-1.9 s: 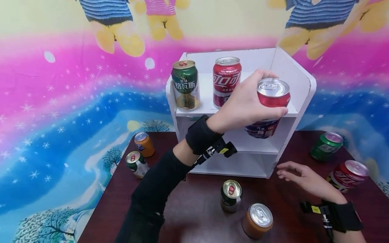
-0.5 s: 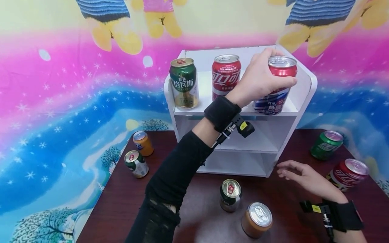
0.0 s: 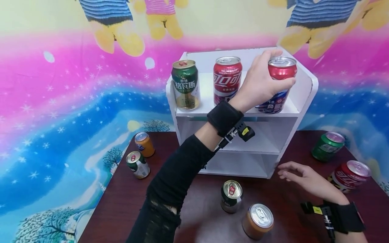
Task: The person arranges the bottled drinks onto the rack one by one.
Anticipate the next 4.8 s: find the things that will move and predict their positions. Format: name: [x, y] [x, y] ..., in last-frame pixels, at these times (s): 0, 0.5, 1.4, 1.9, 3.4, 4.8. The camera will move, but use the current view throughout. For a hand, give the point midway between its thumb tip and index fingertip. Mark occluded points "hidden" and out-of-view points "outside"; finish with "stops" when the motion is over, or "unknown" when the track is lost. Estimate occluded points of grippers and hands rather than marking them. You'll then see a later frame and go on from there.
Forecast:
left hand: [291, 64] [284, 65] [278, 81] [278, 80] [276, 87] [275, 83]

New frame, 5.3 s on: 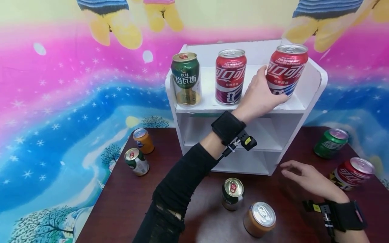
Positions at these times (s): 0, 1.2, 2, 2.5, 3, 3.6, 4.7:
left hand: [282, 78] [281, 78] [283, 82] [285, 82] [281, 84] [252, 142] [208, 167]
right hand: [284, 170] [283, 170] [284, 170] [284, 170] [286, 171] [283, 174] [259, 217]

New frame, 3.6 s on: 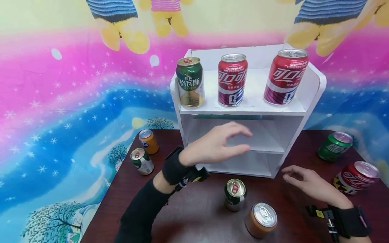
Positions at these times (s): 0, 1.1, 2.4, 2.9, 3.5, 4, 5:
orange Fanta can: [261, 221] [261, 221] [279, 199] [280, 168] [261, 143] [257, 136] [253, 130]
left hand: [252, 143] [210, 167] [206, 164] stops
right hand: [284, 176] [260, 218] [273, 200] [275, 168] [258, 142] [255, 132] [248, 130]

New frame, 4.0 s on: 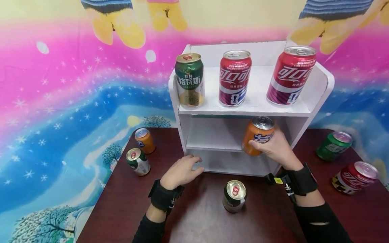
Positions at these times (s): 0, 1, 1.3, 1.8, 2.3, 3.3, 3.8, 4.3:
orange Fanta can: [258, 136] [252, 130] [251, 129] [248, 130] [247, 130] [239, 131] [231, 131] [224, 130]
right hand: [256, 132] [249, 130] [248, 129] [247, 127] [246, 131] [235, 133] [227, 135] [220, 134]

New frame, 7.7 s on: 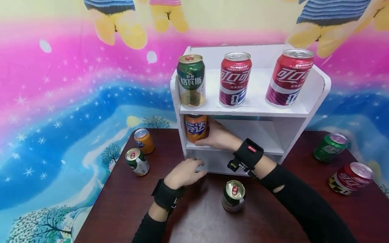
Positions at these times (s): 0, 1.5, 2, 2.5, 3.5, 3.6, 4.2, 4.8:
green and gold kvass can: [233, 196] [233, 196] [233, 196] [233, 193] [249, 164] [248, 162] [243, 148] [241, 139]
right hand: [200, 127] [238, 189] [232, 194] [231, 193] [247, 160] [247, 158] [242, 143] [241, 133]

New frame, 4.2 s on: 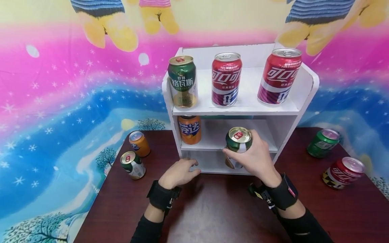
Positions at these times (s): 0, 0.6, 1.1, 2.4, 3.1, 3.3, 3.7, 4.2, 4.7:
green and gold kvass can: [237, 147] [235, 139] [232, 134] [223, 130] stops
right hand: [236, 142] [235, 133] [233, 124] [223, 131] stops

